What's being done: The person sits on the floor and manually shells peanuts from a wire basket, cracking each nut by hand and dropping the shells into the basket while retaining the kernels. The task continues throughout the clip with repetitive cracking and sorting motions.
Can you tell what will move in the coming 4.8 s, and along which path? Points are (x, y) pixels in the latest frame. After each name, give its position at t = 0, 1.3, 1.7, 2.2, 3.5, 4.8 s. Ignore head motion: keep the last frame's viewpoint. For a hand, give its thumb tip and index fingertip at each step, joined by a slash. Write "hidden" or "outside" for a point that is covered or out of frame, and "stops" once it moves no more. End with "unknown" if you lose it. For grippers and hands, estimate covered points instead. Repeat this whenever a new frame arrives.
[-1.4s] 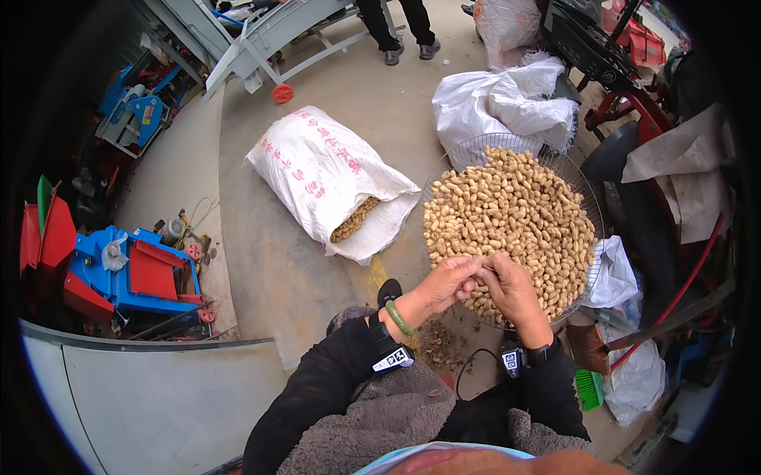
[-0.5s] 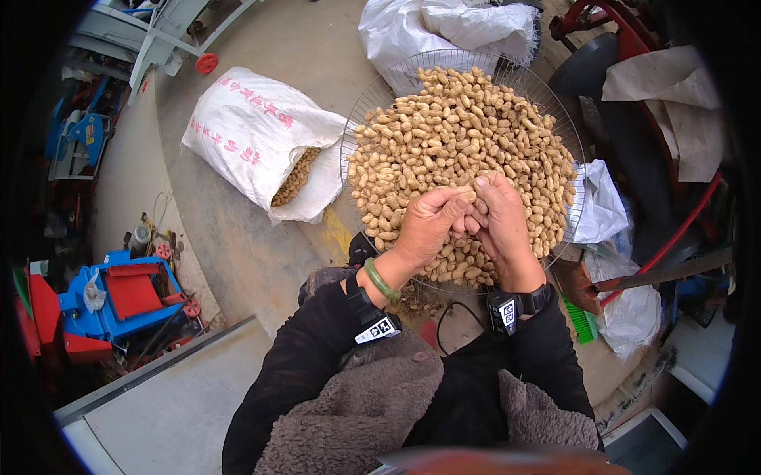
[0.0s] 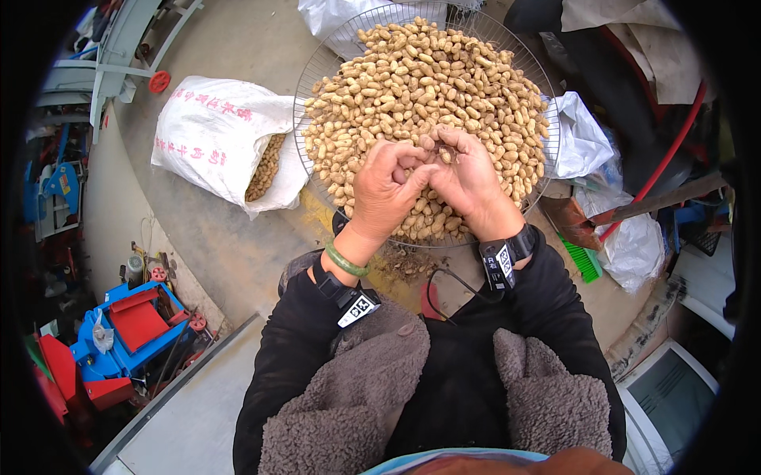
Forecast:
left hand: (428, 169)/(418, 156) (366, 172)/(364, 158) (362, 191)/(363, 184) (355, 195)/(361, 179) (348, 155)/(344, 137) (414, 195)/(412, 188)
right hand: (441, 131)/(436, 133) (447, 196)/(457, 181) (440, 170)/(441, 164) (400, 189)/(394, 186) (423, 160)/(420, 149) (425, 138)/(421, 133)

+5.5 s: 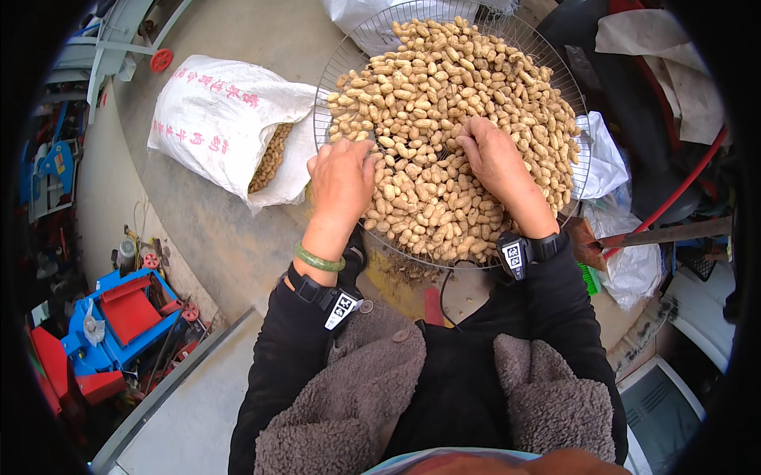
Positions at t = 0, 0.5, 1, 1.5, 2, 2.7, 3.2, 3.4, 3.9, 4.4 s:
left hand: (371, 161)/(374, 148) (381, 153)/(376, 154) (434, 182)/(432, 159) (429, 154)/(432, 144) (469, 164)/(459, 157) (411, 142)/(398, 130) (356, 127)/(348, 119) (350, 127)/(340, 119) (349, 136)/(317, 117) (350, 136)/(329, 122)
right hand: (459, 138)/(469, 138) (429, 173)/(416, 162) (427, 179)/(425, 174) (485, 136)/(485, 137) (463, 169)/(468, 165) (459, 110)/(450, 89) (414, 144)/(428, 148) (385, 258)/(389, 251) (466, 136)/(485, 94) (388, 191)/(374, 138)

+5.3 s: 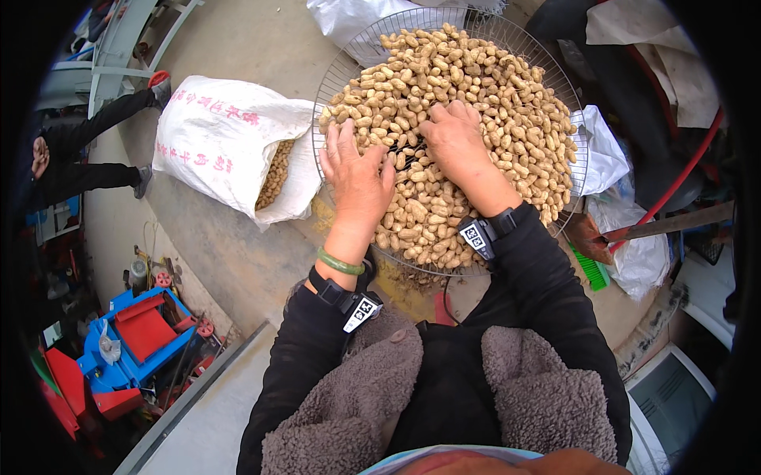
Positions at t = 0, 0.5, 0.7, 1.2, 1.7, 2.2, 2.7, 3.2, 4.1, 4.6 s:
left hand: (390, 162)/(386, 152) (397, 154)/(391, 154) (410, 156)/(405, 153) (441, 179)/(433, 170) (400, 152)/(397, 149) (406, 139)/(405, 133) (423, 135)/(423, 131) (448, 156)/(453, 153) (445, 169)/(437, 151) (323, 125)/(324, 111)
right hand: (432, 134)/(425, 132) (434, 153)/(432, 147) (430, 157)/(432, 151) (470, 164)/(465, 153) (469, 190)/(471, 188) (496, 164)/(503, 164) (488, 155)/(493, 156) (456, 159)/(458, 159) (464, 190)/(469, 193) (439, 278)/(434, 269)

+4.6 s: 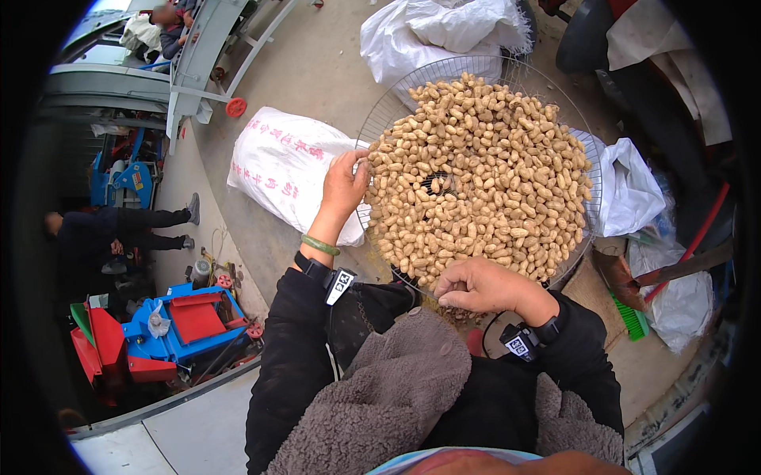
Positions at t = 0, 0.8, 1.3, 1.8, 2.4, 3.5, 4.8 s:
left hand: (365, 167)/(366, 156) (428, 196)/(426, 186) (355, 162)/(337, 152) (365, 169)/(368, 166) (362, 169)/(365, 165) (420, 181)/(410, 169) (410, 189)/(415, 181)
right hand: (442, 304)/(442, 296) (490, 234)/(490, 227) (558, 187)/(577, 169) (489, 181)/(522, 170) (417, 212)/(447, 154) (470, 183)/(467, 167) (456, 181)/(462, 181)

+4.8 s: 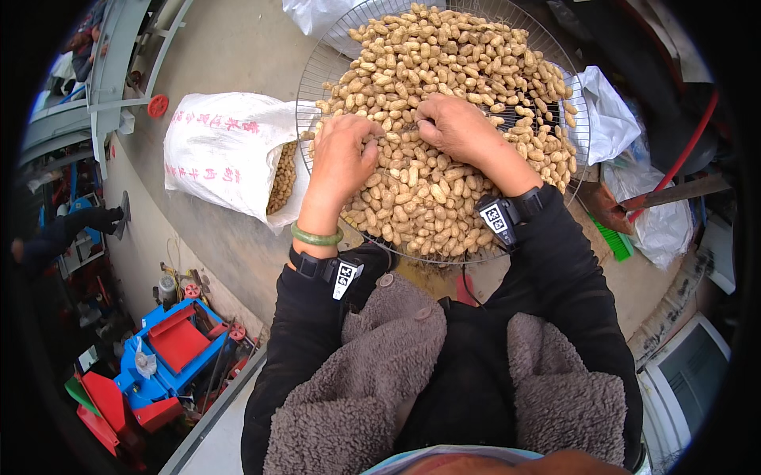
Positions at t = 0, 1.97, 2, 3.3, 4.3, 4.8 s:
small handful of peanuts: hidden hidden hidden (429, 130) (422, 144) (405, 134)
left hand: (371, 142)/(375, 133) (394, 127)/(387, 129) (396, 128)/(390, 130) (427, 115)/(431, 103) (419, 116)/(428, 130) (379, 94)/(394, 110)
right hand: (422, 125)/(428, 123) (439, 109)/(450, 109) (443, 108)/(453, 107) (434, 108)/(436, 119) (425, 141)/(431, 135) (423, 123)/(424, 133)

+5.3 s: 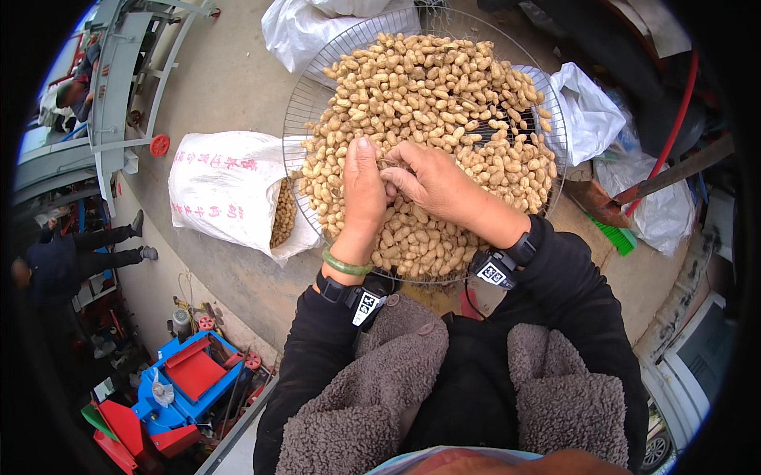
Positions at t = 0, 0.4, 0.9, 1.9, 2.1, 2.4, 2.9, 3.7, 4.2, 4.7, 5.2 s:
small handful of peanuts: (385, 172) (385, 166) hidden hidden (393, 182) (385, 175) (409, 185) hidden hidden hidden hidden
left hand: (361, 141)/(378, 150) (367, 138)/(381, 152) (348, 143)/(370, 144) (384, 145)/(399, 158) (384, 149)/(398, 164) (355, 137)/(374, 141) (390, 152)/(405, 171) (408, 163)/(402, 153) (425, 158)/(434, 177) (388, 165)/(380, 161) (380, 160)/(379, 160)
right hand: (385, 178)/(392, 165) (397, 147)/(398, 165) (382, 191)/(361, 153) (398, 153)/(400, 169) (399, 158)/(395, 180) (398, 145)/(383, 175) (403, 134)/(403, 165) (486, 145)/(487, 142) (425, 152)/(435, 165) (414, 148)/(417, 150) (492, 111)/(499, 112)

